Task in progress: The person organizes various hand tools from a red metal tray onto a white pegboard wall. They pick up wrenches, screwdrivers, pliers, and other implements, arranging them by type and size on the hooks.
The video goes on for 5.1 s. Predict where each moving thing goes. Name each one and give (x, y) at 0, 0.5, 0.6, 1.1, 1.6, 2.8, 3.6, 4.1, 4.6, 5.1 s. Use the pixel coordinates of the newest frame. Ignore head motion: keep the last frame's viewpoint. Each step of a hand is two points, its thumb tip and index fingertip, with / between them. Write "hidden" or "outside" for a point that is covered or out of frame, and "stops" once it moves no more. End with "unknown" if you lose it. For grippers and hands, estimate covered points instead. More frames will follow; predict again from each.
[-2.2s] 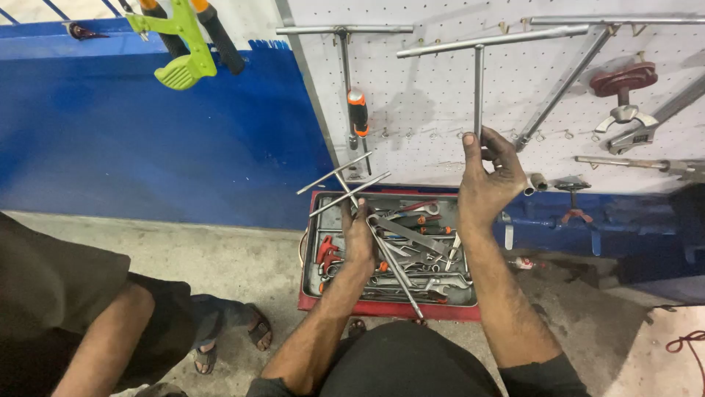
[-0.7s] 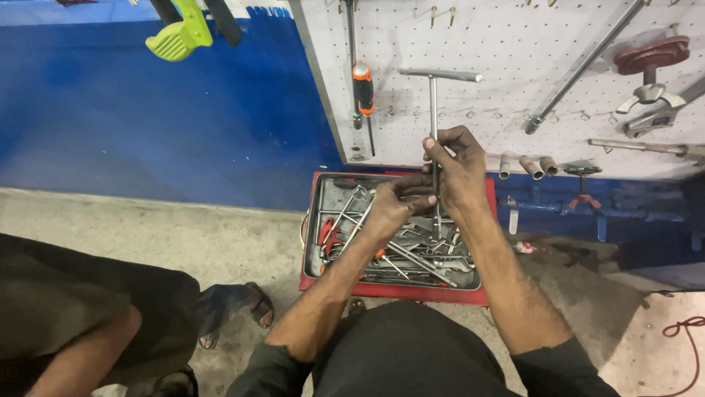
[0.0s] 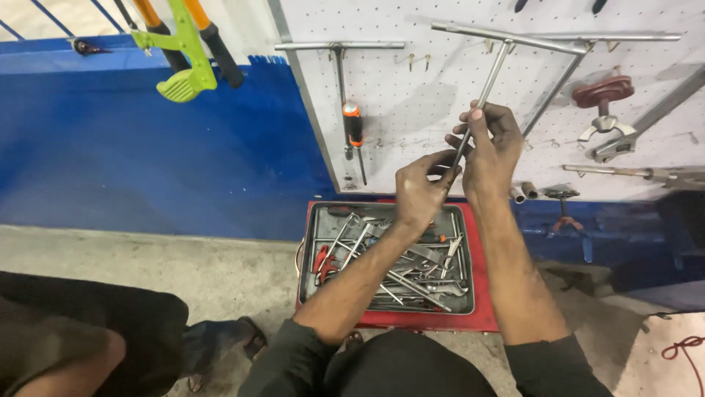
thick steel T-handle socket wrench: (554, 92) (554, 92) (554, 92) (562, 84) (560, 88) (555, 95) (541, 108) stops
long slim T-handle socket wrench: (405, 283) (405, 283) (405, 283) (405, 283) (405, 283) (405, 283) (405, 283) (405, 283) (382, 272) (365, 240)
slim steel T-handle socket wrench: (348, 247) (348, 247) (348, 247) (348, 247) (348, 247) (348, 247) (348, 247) (348, 247) (333, 259) (322, 233)
left hand: (460, 165)/(455, 150) (469, 143)/(466, 133) (476, 130)/(470, 124) (504, 78)/(486, 85) (497, 76)/(482, 70) (490, 76)/(483, 71) (490, 104)/(469, 102) (354, 246)/(349, 244) (340, 278)/(336, 269) (356, 230)/(355, 225)
right hand: (475, 109)/(475, 108) (479, 100)/(486, 98) (492, 92)/(498, 88) (565, 72)/(579, 69) (567, 59)/(576, 69) (561, 69)/(572, 72) (543, 95)/(554, 101) (402, 240)/(404, 236) (385, 278)/(390, 278) (361, 246)/(361, 243)

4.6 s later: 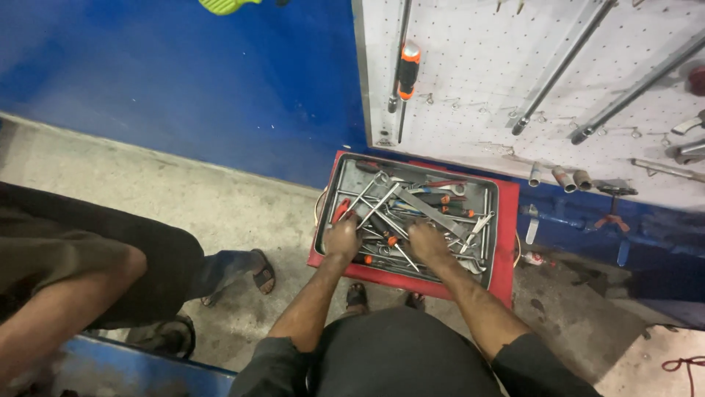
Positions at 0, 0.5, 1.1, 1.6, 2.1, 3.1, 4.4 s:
long slim T-handle socket wrench: (405, 235) (400, 201) (385, 193) (390, 194) (389, 191) (387, 186) (524, 176)
slim steel T-handle socket wrench: (361, 214) (364, 187) (352, 175) (361, 176) (361, 172) (361, 164) (455, 166)
left hand: (360, 233)/(357, 223) (391, 189)/(389, 183) (362, 156)/(365, 149) (370, 158)/(370, 149) (373, 155)/(367, 149) (368, 149)/(372, 138) (448, 170)/(453, 157)
right hand: (407, 242)/(411, 242) (392, 206)/(392, 203) (370, 187)/(371, 188) (380, 188)/(379, 188) (374, 190)/(374, 186) (378, 180)/(378, 180) (516, 183)/(512, 170)

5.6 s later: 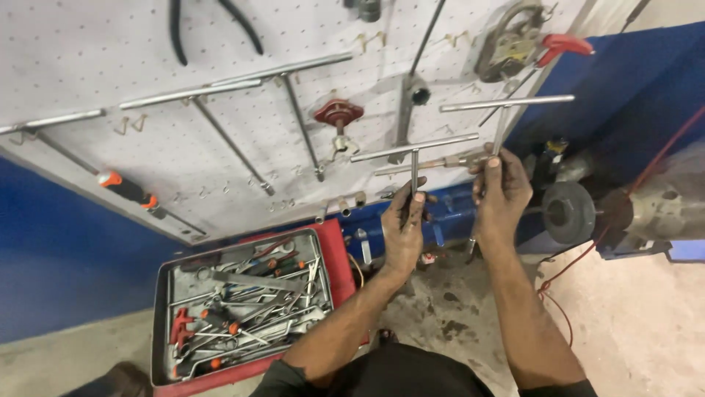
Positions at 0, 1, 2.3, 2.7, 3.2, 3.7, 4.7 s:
long slim T-handle socket wrench: (496, 152) (498, 126) (421, 192) (399, 215) (394, 217) (415, 212) (456, 198)
slim steel T-handle socket wrench: (414, 185) (455, 184) (427, 230) (405, 244) (400, 243) (418, 236) (442, 229)
worn metal clamp tool: (509, 46) (509, 46) (512, 123) (475, 212) (474, 188) (473, 178) (505, 168)
left hand: (422, 192)/(425, 180) (468, 156)/(470, 151) (422, 209)/(430, 208) (407, 226)/(411, 220) (402, 229)/(407, 222) (419, 220)/(424, 216) (454, 214)/(457, 216)
right hand: (494, 158)/(487, 148) (486, 119)/(490, 116) (476, 140)/(521, 132) (453, 218)/(485, 215) (455, 197)/(479, 198) (453, 189)/(473, 183) (449, 199)/(446, 192)

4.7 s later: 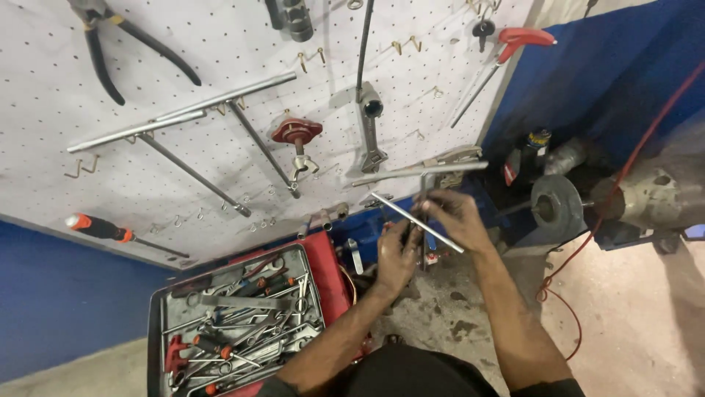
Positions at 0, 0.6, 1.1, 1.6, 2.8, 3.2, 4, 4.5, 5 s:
long slim T-handle socket wrench: (423, 204) (490, 108) (459, 69) (458, 56) stops
slim steel T-handle socket wrench: (412, 237) (414, 232) (417, 229) (416, 214) (403, 98) (409, 91) (395, 96) stops
left hand: (422, 220)/(426, 222) (420, 211)/(421, 203) (419, 207)/(421, 202) (416, 181)/(418, 181) (369, 172)/(369, 161) (356, 177)/(358, 167) (342, 194)/(345, 188) (332, 203)/(336, 197) (313, 225)/(317, 221)
right hand: (417, 205)/(414, 198) (493, 96)/(488, 86) (459, 44)/(468, 40) (480, 118)/(471, 136) (399, 115)/(393, 117) (412, 110)/(409, 102) (390, 97)/(396, 94) (385, 97)/(395, 92) (385, 108)/(395, 101)

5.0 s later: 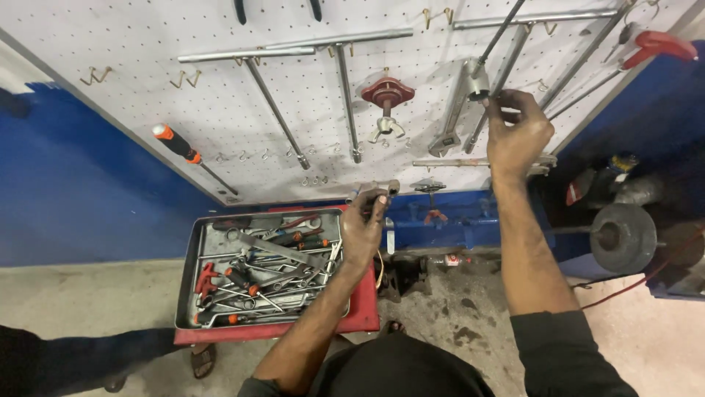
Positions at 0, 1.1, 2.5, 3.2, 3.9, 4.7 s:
slim steel T-handle socket wrench: (499, 84) (470, 85) (517, 86) (389, 80) (402, 73) (386, 132)
left hand: (382, 196)/(385, 193) (311, 234)/(315, 230) (391, 180)/(399, 176) (338, 179)/(344, 176) (308, 187)/(313, 182) (247, 233)/(251, 233)
right hand: (487, 96)/(501, 92) (482, 107)/(488, 98) (518, 124)/(521, 131) (416, 116)/(417, 115) (420, 104)/(421, 102) (326, 217)/(330, 218)

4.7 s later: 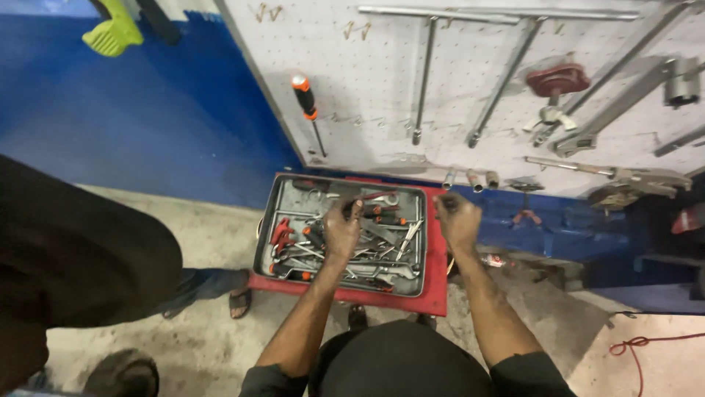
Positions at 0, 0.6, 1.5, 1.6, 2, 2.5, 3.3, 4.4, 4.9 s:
large dark ring spanner: (374, 229) (346, 221) outside outside outside outside outside outside outside
left hand: (358, 200)/(358, 200) (319, 238)/(317, 236) outside/(684, 14) outside outside outside outside (625, 4)/outside (379, 219)/(376, 214)
right hand: (433, 198)/(435, 200) (371, 241)/(372, 224) (633, 78)/(597, 85) (687, 41)/(642, 50) outside outside outside (672, 43)/(680, 27) (411, 210)/(412, 206)

